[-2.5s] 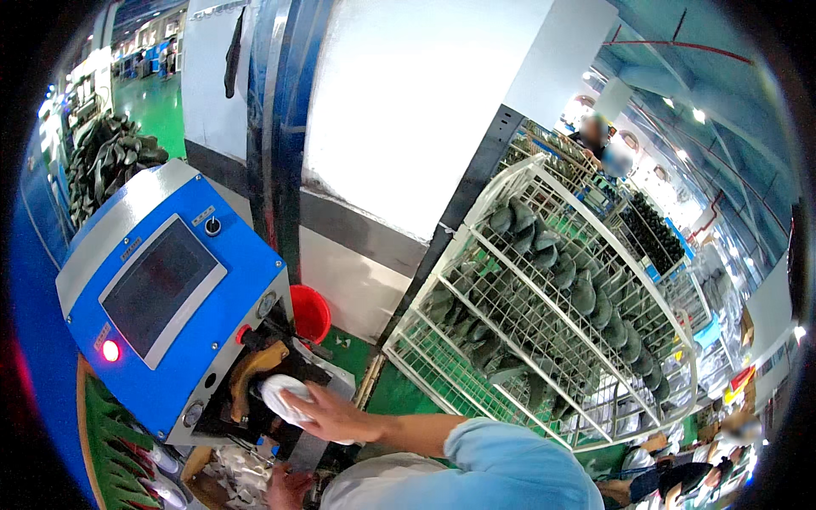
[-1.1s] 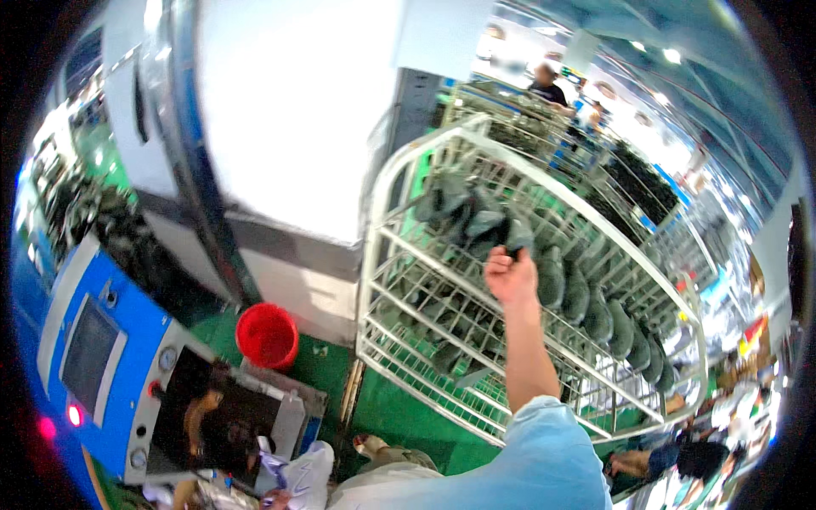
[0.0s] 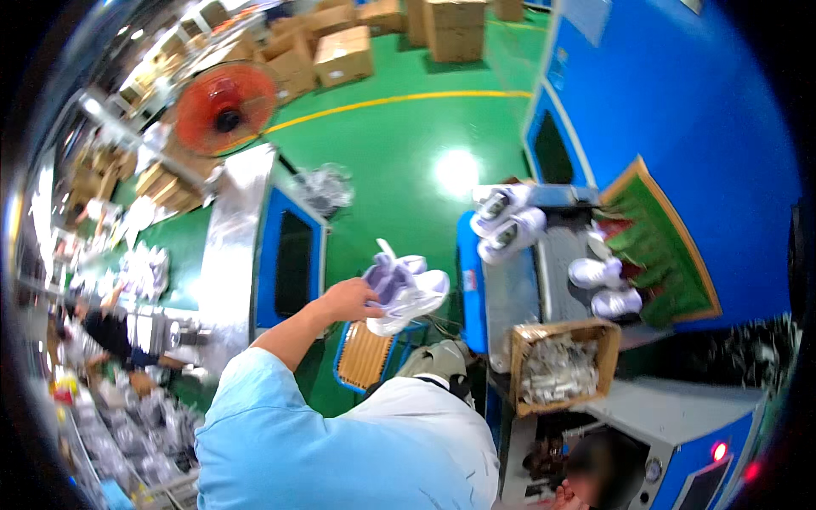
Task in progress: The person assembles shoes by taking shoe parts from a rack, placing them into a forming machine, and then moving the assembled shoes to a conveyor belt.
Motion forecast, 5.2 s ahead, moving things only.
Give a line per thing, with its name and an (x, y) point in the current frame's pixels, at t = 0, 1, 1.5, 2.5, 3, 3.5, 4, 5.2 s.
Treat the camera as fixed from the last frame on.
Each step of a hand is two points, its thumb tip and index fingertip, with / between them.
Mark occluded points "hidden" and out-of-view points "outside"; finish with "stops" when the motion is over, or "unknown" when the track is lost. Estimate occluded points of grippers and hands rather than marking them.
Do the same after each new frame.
white and lilac sneaker: (616, 303) (625, 299) (631, 295) outside (552, 509) (561, 484) (561, 494) (451, 492)
white paper strip: hidden hidden hidden (480, 474) (536, 474) (528, 443) hidden hidden
left hand: (380, 316)/(374, 305) (604, 312)/(608, 293) (614, 296)/(607, 295) (529, 458)/(520, 460) (532, 478)/(532, 474) (527, 450)/(516, 441) (545, 449)/(529, 445) (465, 484)/(472, 478)
right hand: (590, 482)/(591, 478) (652, 453)/(672, 468) (644, 453)/(667, 470) (511, 508)/(548, 492) (548, 503)/outside (565, 473)/(588, 485) (547, 488)/(571, 507) outside

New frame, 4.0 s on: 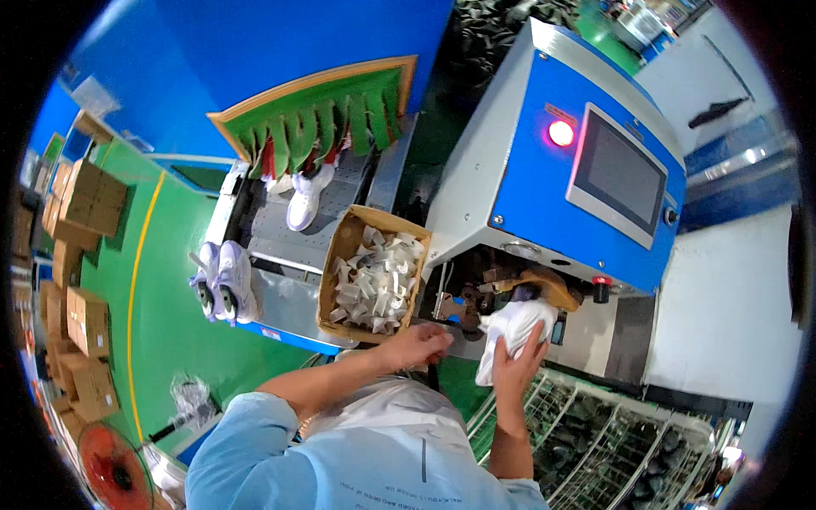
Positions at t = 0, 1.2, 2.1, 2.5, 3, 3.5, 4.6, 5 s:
white and lilac sneaker: (513, 337) (474, 423) (286, 303) (297, 296) stops
white and lilac sneaker: hidden hidden (278, 186) (278, 186) (294, 172) (386, 283) (509, 381) (508, 333)
white paper strip: hidden hidden hidden hidden hidden hidden (472, 373) (472, 343)
left hand: (449, 338)/(444, 344) (467, 407)/(466, 396) (300, 332)/(288, 328) (287, 226)/(284, 223) (290, 179)/(278, 183) (377, 382)/(357, 324) (470, 380)/(469, 369) (473, 333)/(473, 339)
right hand: (503, 340)/(540, 320) outside (608, 408)/(600, 404) (518, 249)/(547, 224) (518, 262)/(558, 243) (380, 309)/(441, 236) (526, 372)/(539, 343) (502, 322)/(536, 287)

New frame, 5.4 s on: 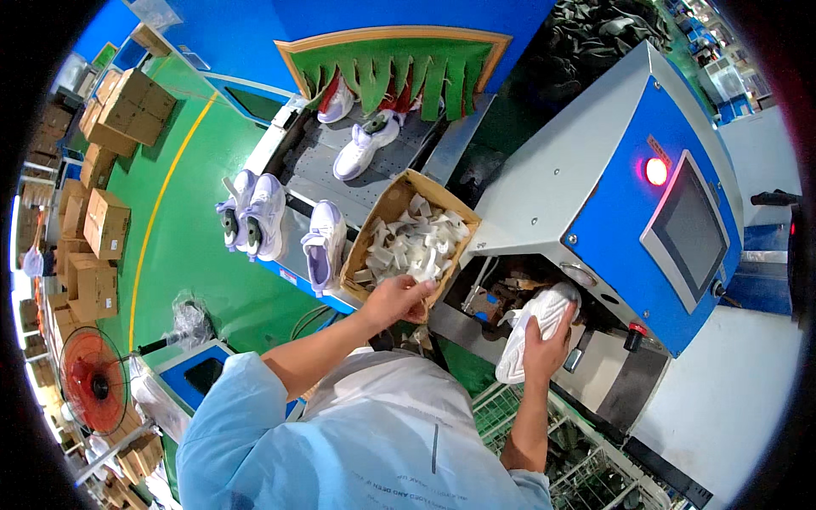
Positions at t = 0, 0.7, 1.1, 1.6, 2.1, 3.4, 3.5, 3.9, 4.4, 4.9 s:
white and lilac sneaker: (535, 331) (452, 414) (454, 381) (461, 415) (329, 250) (293, 233) stops
white and lilac sneaker: (365, 147) (365, 147) (365, 147) hidden hidden (363, 137) (355, 170) (468, 378) (499, 414) (539, 355)
dark green shoe last: hidden (518, 352) (520, 408) outside hidden hidden hidden hidden hidden hidden
white paper strip: hidden hidden hidden hidden hidden hidden hidden hidden (433, 419) (494, 339)
left hand: (433, 286)/(427, 299) (468, 387)/(468, 401) (451, 393)/(435, 376) (465, 419)/(471, 397) (282, 315)/(296, 280) (357, 161)/(346, 148) (338, 188)/(332, 170) (424, 372)/(425, 346) (477, 369)/(475, 370) (489, 340)/(489, 341)
right hand: (535, 319)/(576, 302) (507, 405)/(533, 395) (511, 431)/(518, 413) outside outside (565, 277)/(613, 265) (540, 289)/(598, 278) (476, 350)/(462, 332) (490, 405)/(517, 359) (534, 341)/(578, 322)

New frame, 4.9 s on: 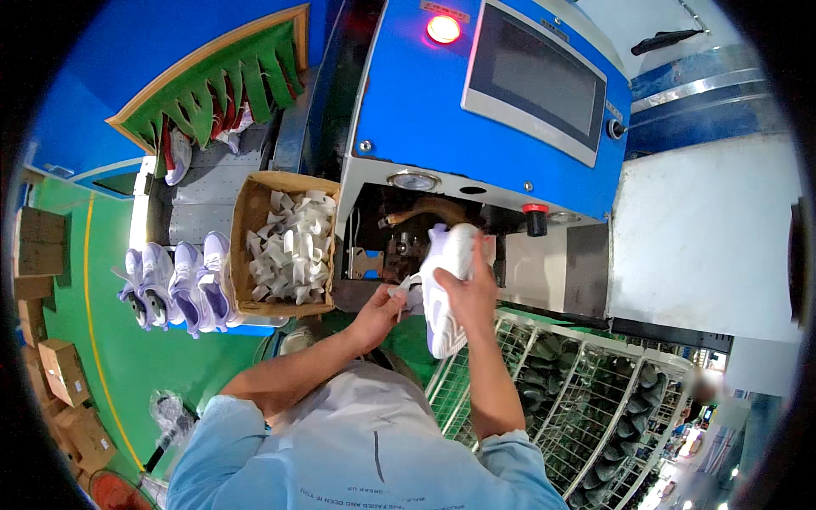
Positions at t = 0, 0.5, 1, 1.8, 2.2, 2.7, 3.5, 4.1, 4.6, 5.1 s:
white and lilac sneaker: (447, 288) (443, 266) (440, 317) (355, 333) (403, 358) (227, 299) (274, 245) stops
white and lilac sneaker: (233, 129) (233, 129) (233, 129) (233, 129) (233, 129) (233, 129) (215, 154) (189, 186) (352, 346) (464, 364)
dark green shoe last: hidden hidden hidden (545, 459) (576, 508) hidden hidden hidden hidden hidden
white paper strip: (407, 292) (307, 279) hidden hidden hidden hidden hidden hidden hidden hidden
left hand: (401, 295)/(404, 296) (319, 284)/(320, 299) (386, 302)/(395, 322) (356, 306)/(358, 311) (392, 341)/(389, 347) (204, 341)/(201, 329) (247, 157)/(254, 138) (158, 223)/(158, 215) (351, 326)/(295, 281) (359, 322)/(370, 334)
right hand: (443, 276)/(482, 237) (432, 257)/(464, 221) (422, 337)/(457, 311) (530, 484)/(540, 468) outside/(575, 506) (567, 438)/(561, 434) (401, 196)/(442, 166) (333, 261)/(396, 217) (365, 345)/(406, 270) (479, 332)/(471, 301)

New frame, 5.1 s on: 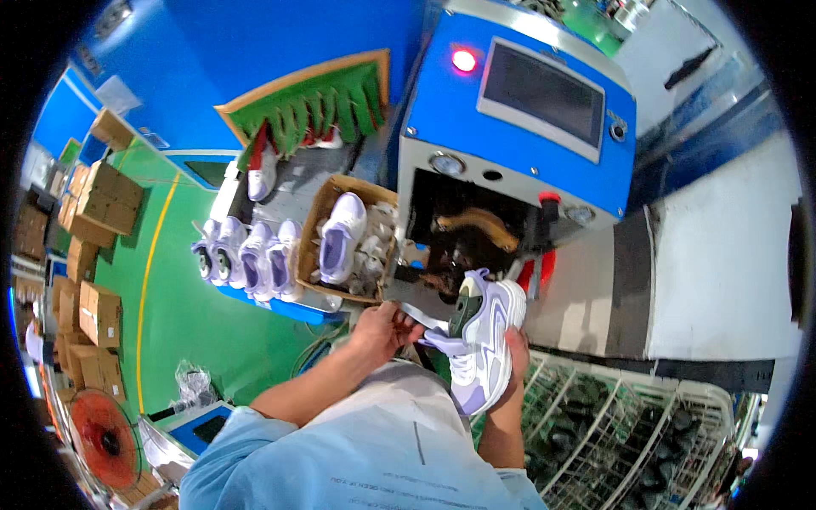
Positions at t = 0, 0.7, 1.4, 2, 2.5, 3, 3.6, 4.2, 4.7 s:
white and lilac sneaker: (340, 237) (340, 237) (340, 237) (340, 237) (340, 237) (340, 237) (340, 237) (347, 256) (209, 402)
white and lilac sneaker: (482, 342) (485, 289) (470, 253) (404, 341) (388, 323) (456, 379) (298, 222) (276, 212) (155, 411)
dark green shoe last: hidden hidden hidden (464, 296) (487, 342) outside hidden hidden hidden
white paper strip: (421, 316) (445, 304) (374, 256) hidden hidden hidden hidden hidden hidden
left hand: (399, 305)/(406, 316) (442, 320)/(446, 312) (377, 264)/(363, 266) (434, 331)/(441, 356) (354, 291)/(364, 279) (419, 347)/(426, 341) (309, 267)/(322, 255) (328, 281)/(322, 271) (213, 430)/(206, 427)
right hand: (505, 331)/(503, 304) (493, 288)/(523, 271) (472, 263)/(498, 233) (418, 393)/(435, 357) (471, 367)/(501, 348) outside (578, 470)/(570, 469) (497, 351)/(497, 349) (446, 293)/(447, 287)

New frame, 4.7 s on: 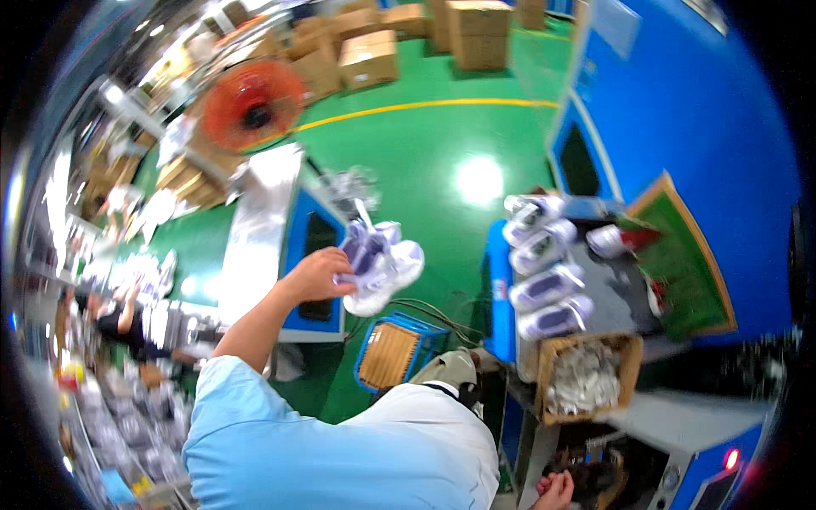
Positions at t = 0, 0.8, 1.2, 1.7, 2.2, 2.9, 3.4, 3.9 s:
white and lilac sneaker: (615, 240) (615, 240) (599, 249) (622, 369) (580, 469) outside (575, 496) (591, 496)
white paper strip: hidden hidden hidden hidden (565, 440) (526, 492) (555, 478) (572, 409)
left hand: (352, 288)/(349, 276) (593, 267)/(602, 249) (607, 246)/(603, 230) (585, 376)/(587, 373) (571, 433)/(561, 429) (514, 495)/(530, 486) (557, 483)/(542, 484) (565, 421)/(557, 407)
right hand: (562, 477)/(563, 472) (675, 478)/(691, 482) (655, 494)/(673, 504) (605, 390)/(645, 415) (572, 476)/(599, 476) outside (579, 483)/(608, 495) (588, 487)/(615, 503)

